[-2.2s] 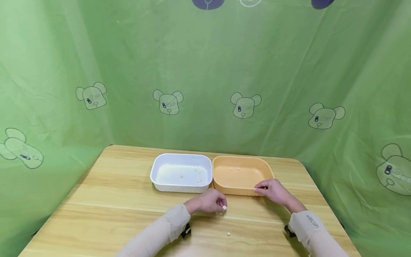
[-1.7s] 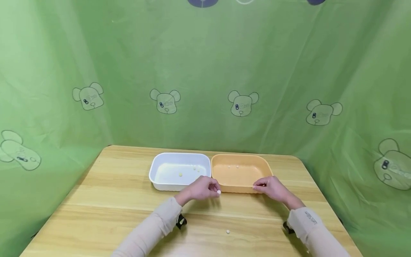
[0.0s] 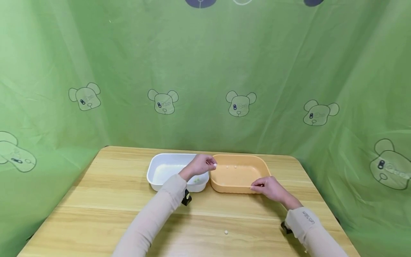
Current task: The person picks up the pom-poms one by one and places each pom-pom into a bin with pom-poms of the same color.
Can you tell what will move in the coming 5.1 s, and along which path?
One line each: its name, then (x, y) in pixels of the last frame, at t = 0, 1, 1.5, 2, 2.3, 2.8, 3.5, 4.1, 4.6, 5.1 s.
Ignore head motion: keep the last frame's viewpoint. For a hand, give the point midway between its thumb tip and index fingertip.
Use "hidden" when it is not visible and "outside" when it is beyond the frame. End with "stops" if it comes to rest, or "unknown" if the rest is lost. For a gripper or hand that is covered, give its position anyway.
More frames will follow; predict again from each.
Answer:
small white pom-pom: (215, 165) (220, 166) (219, 166) (218, 164) (233, 169) stops
left hand: (226, 166) (229, 167) (229, 168) (228, 166) (227, 165) (227, 172) (232, 200) (235, 222) (236, 225) (238, 229)

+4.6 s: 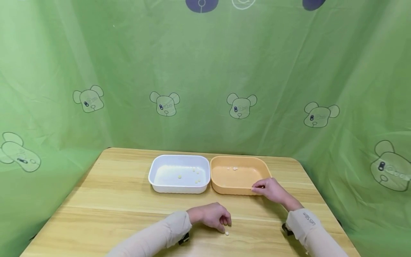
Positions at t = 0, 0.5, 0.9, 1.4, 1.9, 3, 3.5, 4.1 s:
small white pom-pom: (227, 233) (227, 233) (228, 233) (228, 232) (225, 231) (222, 223) (217, 212) (214, 195)
left hand: (237, 227) (238, 231) (238, 232) (238, 233) (236, 232) (232, 224) (227, 213) (225, 195)

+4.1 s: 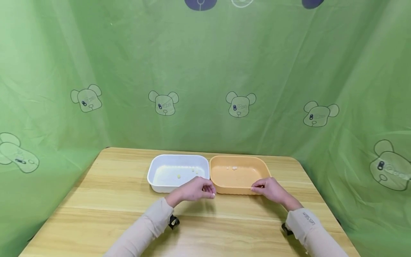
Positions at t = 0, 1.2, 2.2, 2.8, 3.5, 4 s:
small white pom-pom: (214, 195) (217, 172) (217, 166) (219, 167) (218, 167) hidden
left hand: (224, 195) (228, 171) (228, 166) (230, 168) (229, 168) (225, 167)

